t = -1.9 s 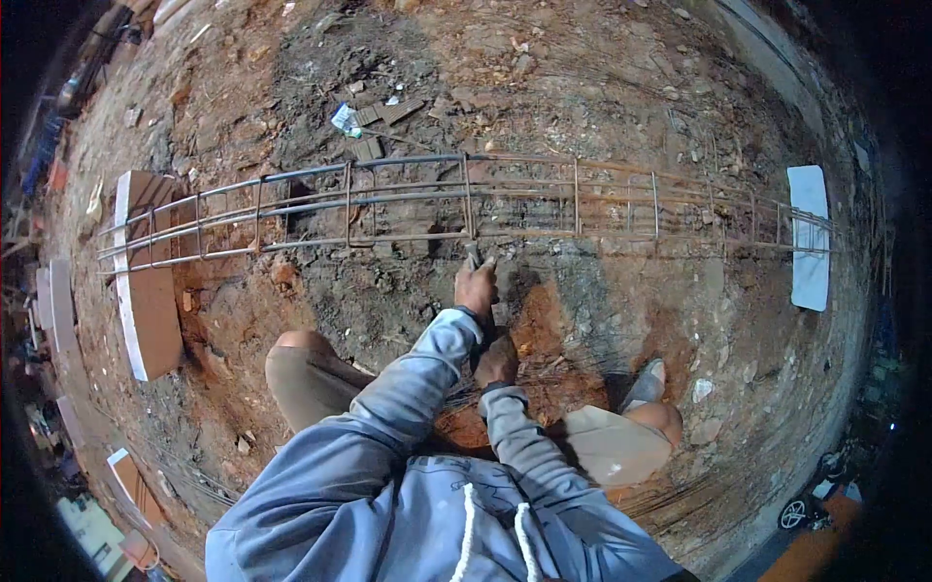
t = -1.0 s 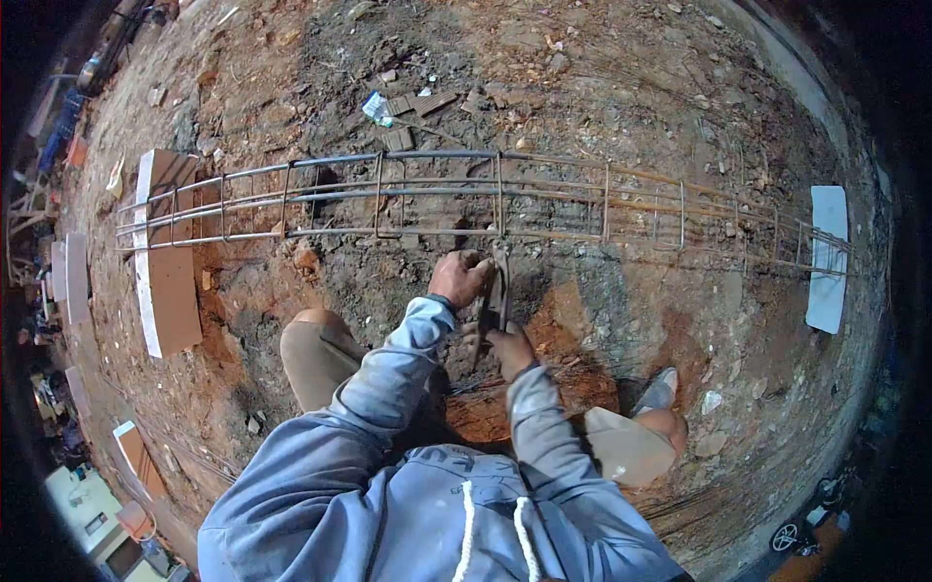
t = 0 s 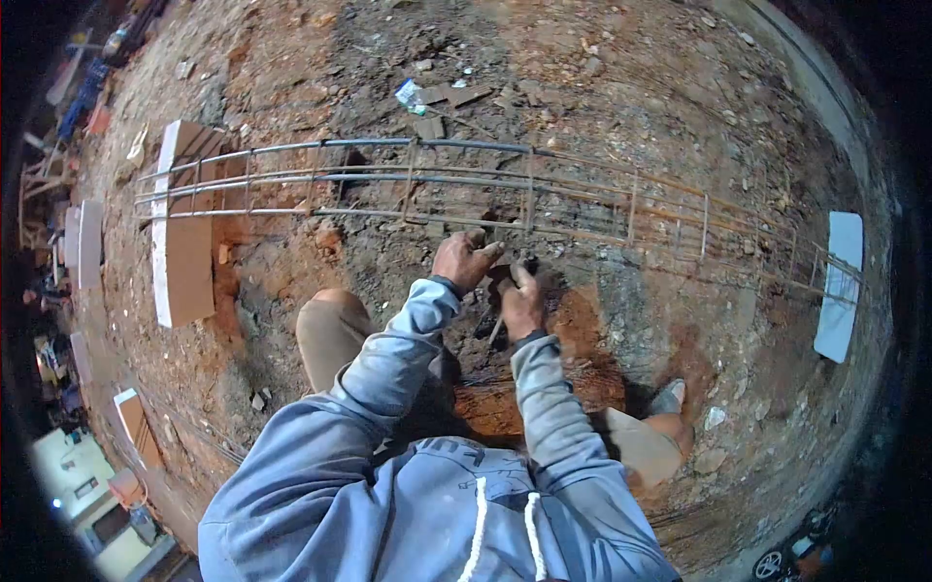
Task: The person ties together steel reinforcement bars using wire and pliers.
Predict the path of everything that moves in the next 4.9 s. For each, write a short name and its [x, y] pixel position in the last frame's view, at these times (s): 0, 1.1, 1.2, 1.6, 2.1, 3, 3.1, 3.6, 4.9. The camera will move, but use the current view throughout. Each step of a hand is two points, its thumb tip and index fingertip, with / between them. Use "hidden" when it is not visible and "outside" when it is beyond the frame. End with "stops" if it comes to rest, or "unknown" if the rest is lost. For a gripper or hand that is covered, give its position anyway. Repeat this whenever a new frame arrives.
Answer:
long-handled steel pliers: [508, 301] [497, 280] stops
thin tie wire: [497, 258] [443, 252] [442, 249] [423, 224] [411, 218] [412, 221] [416, 219] [408, 223] [405, 221]
left hand: [494, 247]/[480, 248] [407, 213]/[398, 207] [406, 211]/[400, 206] [404, 214]/[400, 206] [402, 205]/[395, 207] [411, 225]/[406, 224] [412, 227]/[408, 225] [396, 231]/[396, 222] [386, 201]/[403, 205]
right hand: [498, 280]/[499, 268] [468, 297]/[464, 291] [465, 286]/[463, 280] [437, 231]/[442, 225] [426, 230]/[429, 220] [416, 224]/[414, 230] [415, 228]/[415, 229] [416, 221]/[418, 222] [407, 225]/[412, 236]

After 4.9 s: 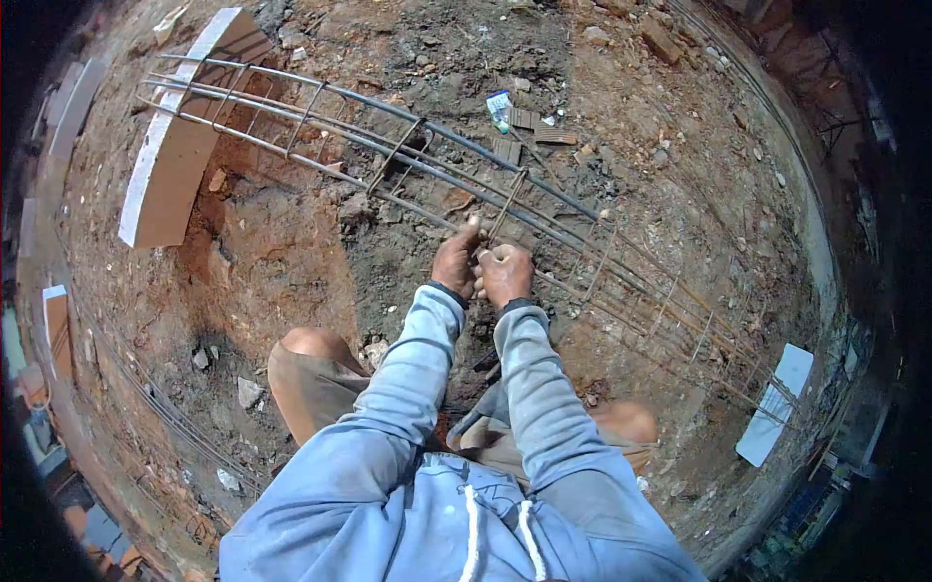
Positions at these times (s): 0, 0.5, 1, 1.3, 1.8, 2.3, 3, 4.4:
long-handled steel pliers: [475, 386] [475, 386] [475, 386] [475, 386] [475, 386] [475, 386] [502, 366] [485, 312]
left hand: [469, 219]/[485, 229] [480, 241]/[484, 246] [480, 237]/[484, 252] [480, 238]/[484, 253] [478, 237]/[488, 238] stops
right hand: [482, 252]/[481, 264] [485, 245]/[479, 262] [491, 250]/[483, 256] [494, 252]/[483, 256] [483, 256]/[493, 255] [493, 282]/[512, 282] [502, 358]/[496, 360] [489, 334]/[489, 339]

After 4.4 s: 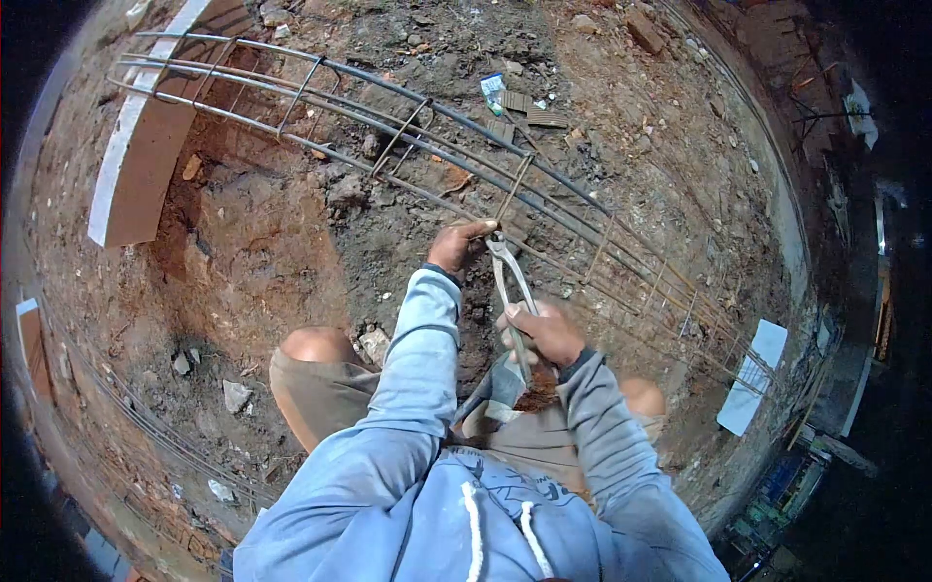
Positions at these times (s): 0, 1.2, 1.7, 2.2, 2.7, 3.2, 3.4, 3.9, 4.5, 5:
long-handled steel pliers: [513, 294] [491, 302] [440, 282] [387, 253] stops
thin tie wire: hidden hidden hidden hidden hidden hidden hidden [548, 403] [595, 377] [666, 368]
left hand: [487, 224]/[493, 221] [513, 264]/[498, 277] [482, 261]/[461, 255] [413, 178]/[384, 164] [387, 168]/[375, 162] [388, 174]/[383, 161] [384, 170]/[378, 159] [390, 169]/[381, 169] [385, 170]/[378, 169] [383, 166]/[369, 165]
right hand: [508, 316]/[505, 321] [521, 336]/[506, 351] [444, 306]/[438, 317] [689, 300]/[662, 287] [562, 388]/[568, 397] [386, 502]/[389, 511] [426, 457]/[429, 464] [542, 390]/[542, 404] [595, 376]/[593, 384] [673, 361]/[670, 360]

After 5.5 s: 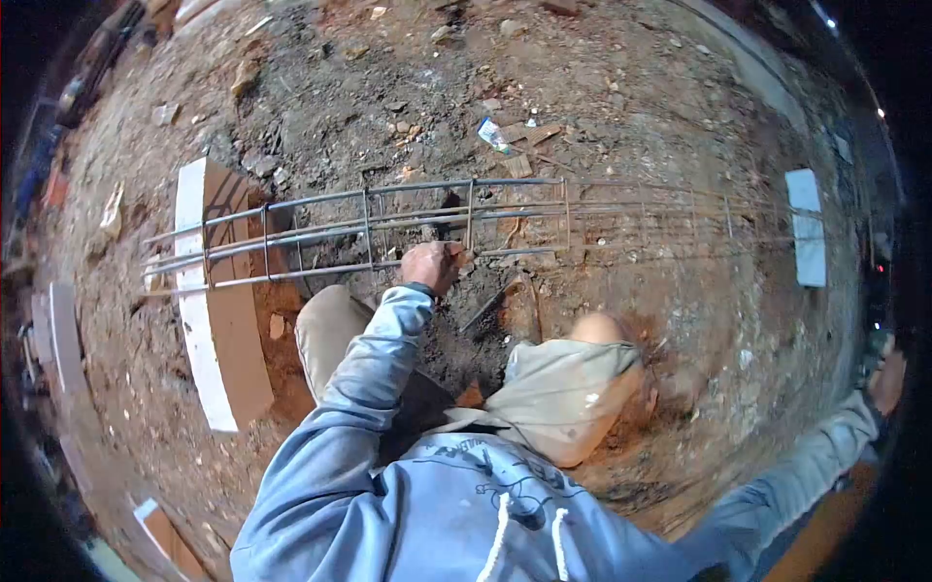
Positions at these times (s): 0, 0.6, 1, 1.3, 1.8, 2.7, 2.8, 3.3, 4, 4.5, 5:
thin tie wire: [675, 295] [491, 348] [494, 283] [484, 257] [485, 244] [487, 256] [489, 257] [496, 257] [478, 263] stops
left hand: [464, 259]/[459, 254] [456, 257]/[459, 254] [476, 258]/[468, 253] [481, 254]/[477, 229] [487, 253]/[488, 229] [493, 247]/[482, 237] [491, 251]/[479, 240] [505, 258]/[494, 252] [479, 267]/[474, 261] [462, 269]/[470, 270] [473, 264]/[479, 263]

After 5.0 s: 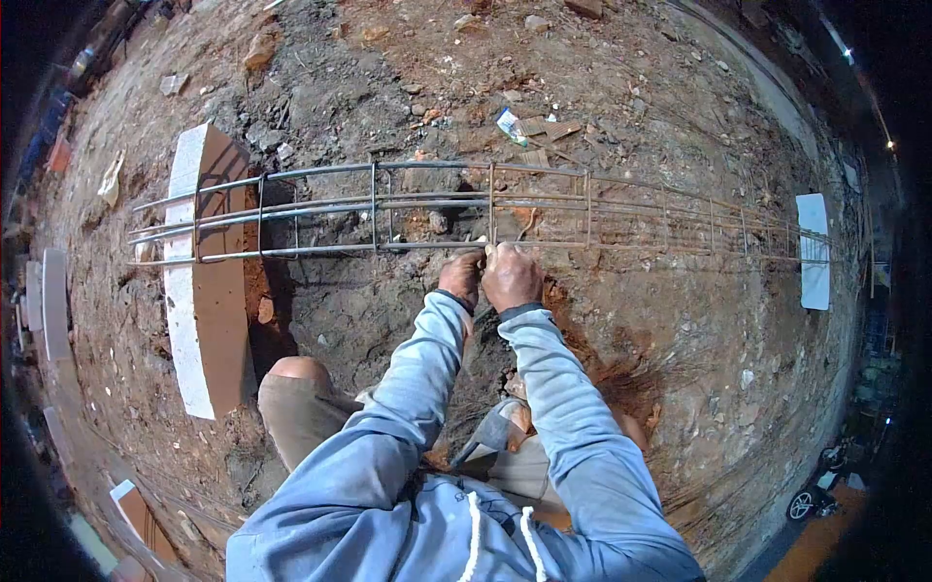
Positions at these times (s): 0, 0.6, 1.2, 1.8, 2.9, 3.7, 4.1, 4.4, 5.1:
long-handled steel pliers: [498, 307] [498, 307] [498, 307] [498, 307] [498, 307] [498, 307] [498, 307] [506, 304] [521, 299]
thin tie wire: [486, 252] [488, 254] [490, 251] [491, 250] [492, 268] [486, 256] [507, 244] [494, 276] [493, 253]
left hand: [485, 257]/[490, 256] [489, 258]/[488, 258] [473, 230]/[491, 236] [482, 231]/[491, 231] [480, 237]/[478, 226] [491, 246]/[488, 236] [484, 242]/[484, 253] [488, 251]/[505, 258] [494, 260]/[485, 260]
right hand: [490, 247]/[498, 257] [493, 252]/[499, 261] [493, 251]/[500, 261] [492, 251]/[500, 261] [497, 282]/[498, 286] [471, 282]/[476, 283] [527, 239]/[531, 239] [499, 285]/[497, 295] [503, 298]/[542, 284]

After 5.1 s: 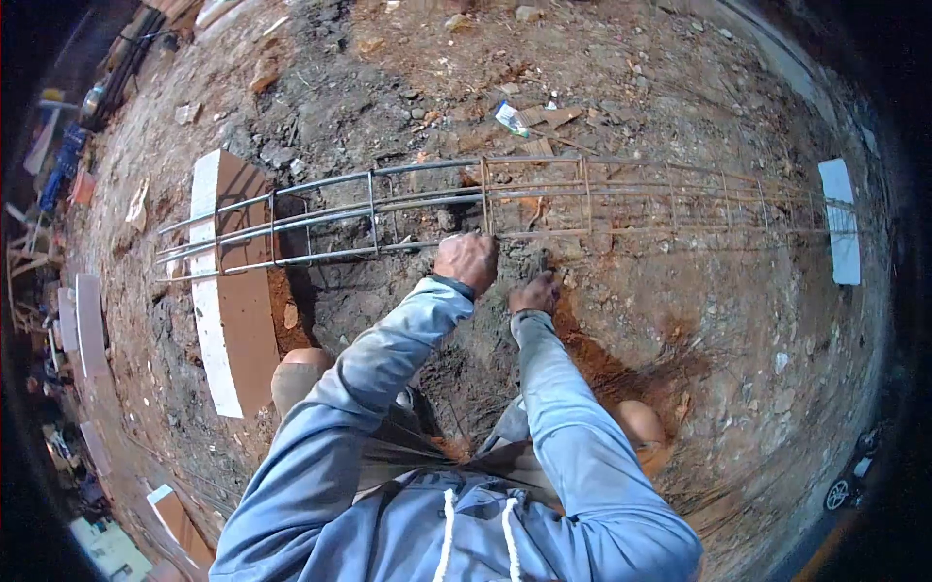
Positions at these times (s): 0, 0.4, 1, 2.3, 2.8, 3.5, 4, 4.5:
long-handled steel pliers: [532, 290] [527, 309] [512, 285] [511, 305] [508, 303] [470, 326] [484, 324] [483, 323]
thin tie wire: [491, 244] [487, 250] [488, 250] [494, 249] [493, 245] [462, 262] [416, 297] [397, 284]
left hand: [492, 251]/[483, 253] [484, 252]/[486, 256] [481, 255]/[486, 261] [514, 255]/[515, 273] [510, 256]/[515, 278] [466, 260]/[467, 278] [412, 289]/[414, 296] [375, 263]/[369, 258]
right hand: [514, 290]/[553, 273] [511, 319]/[513, 323] [520, 319]/[527, 271] [510, 348]/[521, 338] [501, 350]/[509, 346] [477, 347]/[479, 337] [473, 315]/[488, 316] [421, 300]/[416, 298]

